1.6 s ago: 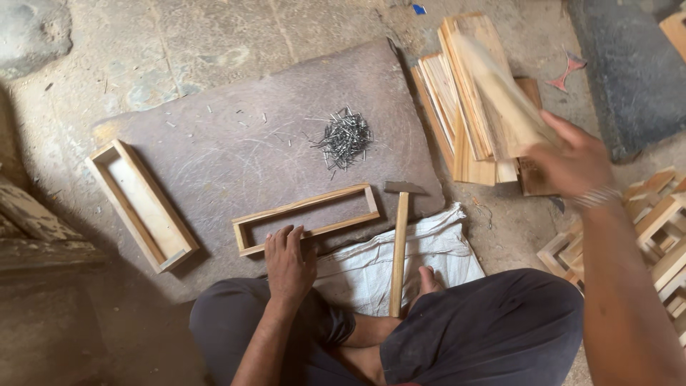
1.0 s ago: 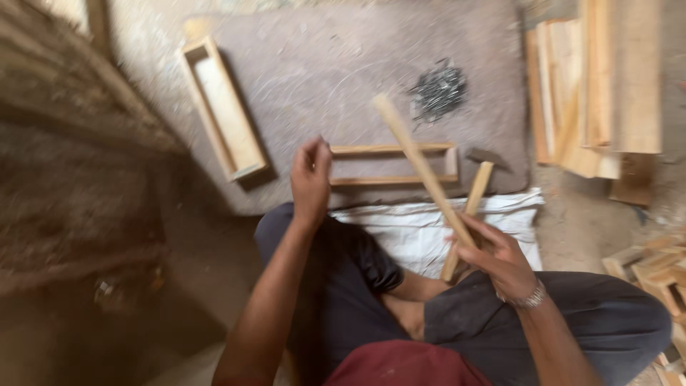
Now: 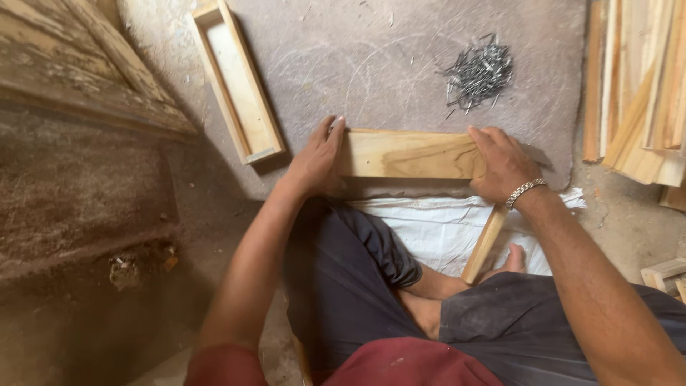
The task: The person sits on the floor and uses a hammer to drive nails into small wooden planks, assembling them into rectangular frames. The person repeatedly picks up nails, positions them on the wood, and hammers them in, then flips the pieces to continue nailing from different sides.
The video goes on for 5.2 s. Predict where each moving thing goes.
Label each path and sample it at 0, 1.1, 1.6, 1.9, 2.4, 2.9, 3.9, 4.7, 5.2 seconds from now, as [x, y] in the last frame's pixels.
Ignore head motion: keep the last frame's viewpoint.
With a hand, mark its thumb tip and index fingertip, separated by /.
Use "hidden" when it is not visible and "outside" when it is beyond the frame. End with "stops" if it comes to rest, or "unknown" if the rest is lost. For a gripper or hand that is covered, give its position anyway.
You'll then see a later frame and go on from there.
flat wooden plank with dark grain: [413, 154] [413, 133] [418, 125] [426, 143] [417, 144] [428, 132] stops
wooden-handled hammer: [493, 223] [493, 223] [493, 223] [493, 223] [493, 223] [493, 223] [493, 223] [514, 195] [516, 192]
small steel nail: hidden hidden hidden hidden hidden hidden hidden [453, 88] [480, 162]
left hand: [342, 181]/[337, 120] [353, 142]/[337, 135] [351, 149]/[335, 117] [338, 170]/[331, 99] [335, 164]/[337, 117] [350, 150]/[337, 130] [435, 86]/[423, 88] [454, 89]/[440, 91] [483, 146]/[480, 136]
right hand: [479, 184]/[472, 129] [456, 175]/[488, 145] [472, 165]/[497, 130] [488, 178]/[489, 117] [490, 176]/[483, 112] [473, 169]/[514, 128] [500, 227]/[532, 201] [479, 214]/[522, 202] [482, 211]/[512, 202]

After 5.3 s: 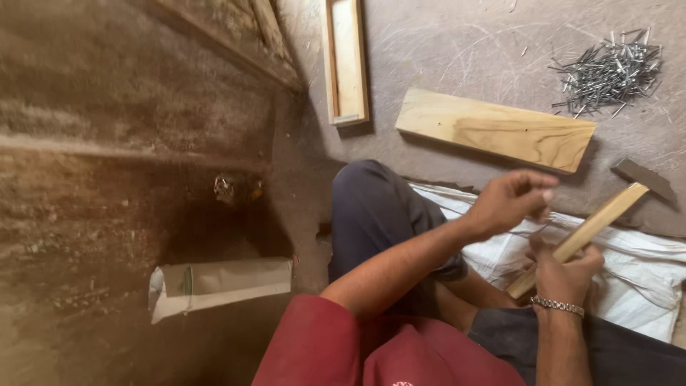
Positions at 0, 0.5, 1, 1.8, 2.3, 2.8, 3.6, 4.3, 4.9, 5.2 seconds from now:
flat wooden plank with dark grain: [494, 131] [494, 131] [494, 131] [494, 131] [494, 131] [494, 131] [482, 138] [481, 144] [486, 152] [485, 149]
wooden-handled hammer: [592, 227] [574, 238] [593, 233] [602, 239] [611, 215] [659, 208] [665, 225] [599, 207] [599, 208] outside
small steel nail: [549, 204] [552, 154] [573, 147] [575, 156] [575, 156] [572, 158] [565, 153] hidden hidden hidden
left hand: [542, 200]/[547, 191] [546, 158]/[552, 149] [573, 149]/[576, 143] [573, 158]/[576, 151] [567, 166]/[585, 122] [566, 165]/[581, 109] [510, 182]/[532, 109] [508, 180]/[524, 123] [519, 185]/[532, 129] [517, 181]/[531, 130]
right hand: [533, 237]/[575, 241] [523, 248]/[555, 249] [544, 245]/[563, 245] [567, 258]/[599, 246] [574, 258]/[615, 237] [596, 256]/[646, 235] [607, 263]/[654, 246] [570, 256]/[606, 226] [582, 261]/[611, 235] [609, 268]/[651, 248]

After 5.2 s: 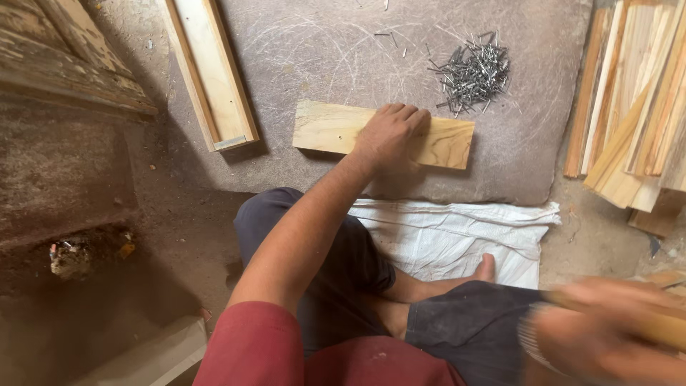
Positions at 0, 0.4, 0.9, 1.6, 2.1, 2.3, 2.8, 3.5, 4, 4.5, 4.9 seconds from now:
wooden-handled hammer: [654, 325] [596, 201] [511, 212] [503, 209] [509, 207] [509, 207] [509, 207] [509, 207] [509, 207] [509, 207] [519, 201]
small steel nail: hidden hidden hidden hidden hidden hidden [493, 90] [433, 208] [464, 115] [456, 110] [452, 110]
left hand: [417, 166]/[423, 113] [421, 167]/[427, 115] [422, 173]/[435, 107] [322, 159]/[346, 85] [325, 157]/[346, 80] [323, 156]/[341, 75] [325, 156]/[340, 75] [422, 214]/[433, 198] [448, 116]/[458, 109] [446, 114]/[455, 105] [444, 112]/[453, 105]
right hand: [512, 247]/[541, 226] [524, 245]/[570, 238] [483, 234]/[517, 209] [482, 225]/[505, 202] [508, 170]/[523, 155] [501, 105]/[510, 88] [496, 88]/[501, 86] [442, 204]/[443, 200] [465, 125]/[458, 119] [487, 205]/[538, 191] [494, 225]/[483, 215]

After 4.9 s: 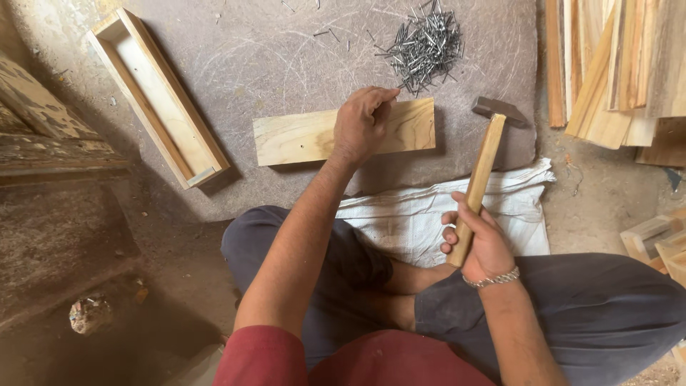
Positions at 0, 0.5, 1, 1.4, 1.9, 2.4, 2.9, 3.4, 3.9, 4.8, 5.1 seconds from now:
flat wooden plank with dark grain: [344, 132] [344, 132] [344, 132] [344, 132] [344, 132] [344, 132] [344, 132] [343, 138] [380, 128] stops
wooden-handled hammer: [481, 177] [485, 173] [444, 160] [462, 143] [630, 230] [554, 195] [494, 167] [496, 175] [496, 162] [499, 155] [491, 159]
small steel nail: hidden hidden hidden hidden hidden hidden hidden hidden hidden [370, 50] [279, 111]
left hand: [388, 102]/[395, 92] [393, 106]/[398, 96] [394, 111]/[379, 60] [388, 110]/[366, 52] [375, 105]/[362, 66] [375, 102]/[363, 78] [376, 103]/[363, 80] [271, 167]/[274, 101] [340, 114]/[320, 77] [364, 51]/[359, 57] [280, 110]/[274, 115]
right hand: [463, 206]/[454, 196] [462, 219]/[494, 186] [442, 214]/[456, 180] [455, 212]/[476, 181] [536, 217]/[562, 205] [479, 216]/[509, 188] [463, 221]/[504, 190] [474, 202]/[494, 171] [469, 188]/[469, 187] [465, 184]/[467, 187] [461, 195]/[500, 181]

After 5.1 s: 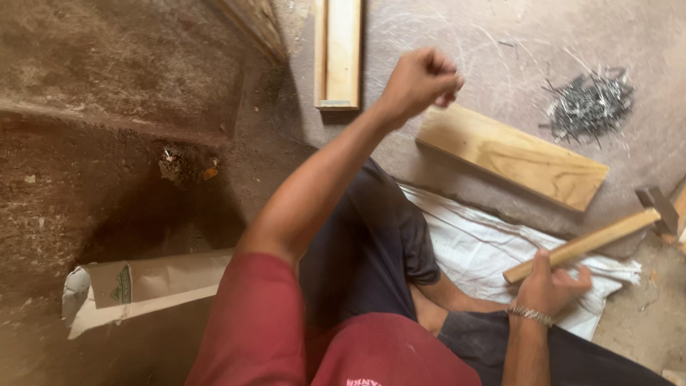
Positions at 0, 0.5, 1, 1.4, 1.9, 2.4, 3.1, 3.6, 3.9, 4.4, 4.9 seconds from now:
flat wooden plank with dark grain: [510, 157] [510, 157] [511, 141] [521, 143] [525, 152] stops
wooden-handled hammer: [595, 239] [595, 218] [595, 218] [595, 218] [595, 218] [595, 218] [619, 239] [519, 163] [522, 153] [534, 143] [555, 125]
small steel nail: [459, 79] [452, 89] [479, 99] [482, 93] [484, 99] [484, 99] [488, 107] stops
left hand: [460, 80]/[452, 80] [447, 94]/[451, 86] [477, 97]/[482, 88] [476, 95]/[482, 85] [478, 100]/[484, 94] [482, 104]/[486, 95] [484, 108]/[491, 104] [485, 117]/[485, 62] [486, 115]/[486, 56] [485, 114]/[474, 50] [466, 102]/[471, 59]
right hand: [542, 253]/[583, 263] [492, 115]/[488, 103] [484, 117]/[487, 110] [465, 148]/[486, 100] [470, 152]/[490, 114] [462, 164]/[511, 105] [599, 248]/[600, 239] [494, 216]/[529, 181] [500, 203]/[532, 164] [505, 202]/[540, 165] [520, 186]/[557, 154]

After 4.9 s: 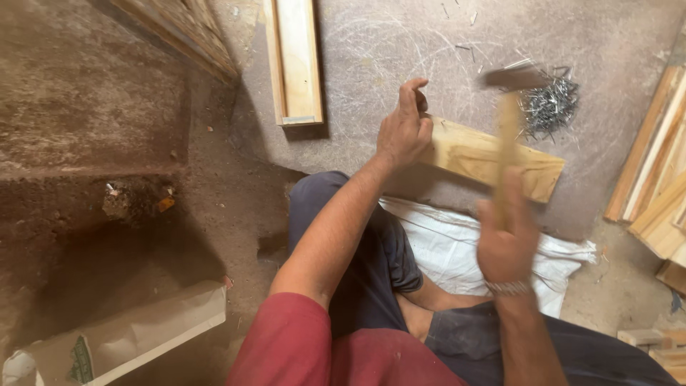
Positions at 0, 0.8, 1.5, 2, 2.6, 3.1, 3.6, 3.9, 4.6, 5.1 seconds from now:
flat wooden plank with dark grain: [482, 157] [482, 157] [482, 157] [482, 157] [466, 160] [406, 112] [410, 108] [408, 146] [415, 138] [421, 130]
open rectangular wooden frame: hidden hidden hidden hidden hidden hidden hidden [421, 138] [425, 131] [431, 124]
wooden-handled hammer: [507, 145] [520, 192] [630, 244] [528, 184] [556, 285] [539, 271] [542, 268] [537, 267] [521, 236] [558, 249]
left hand: [422, 117]/[422, 77] [421, 119]/[417, 96] [422, 117]/[417, 99] [420, 114]/[414, 95] [435, 177]/[476, 127] [443, 141]/[390, 129] [403, 147]/[449, 120] [438, 179]/[466, 141] [457, 160]/[460, 144] [457, 174]/[469, 140]
right hand: [483, 202]/[512, 172] [482, 238]/[512, 222] [541, 216]/[578, 190] [482, 232]/[524, 211] [520, 285]/[565, 281] [504, 278]/[542, 266] [511, 274]/[541, 260] [500, 275]/[536, 261] [488, 268]/[525, 250] [508, 279]/[557, 265]

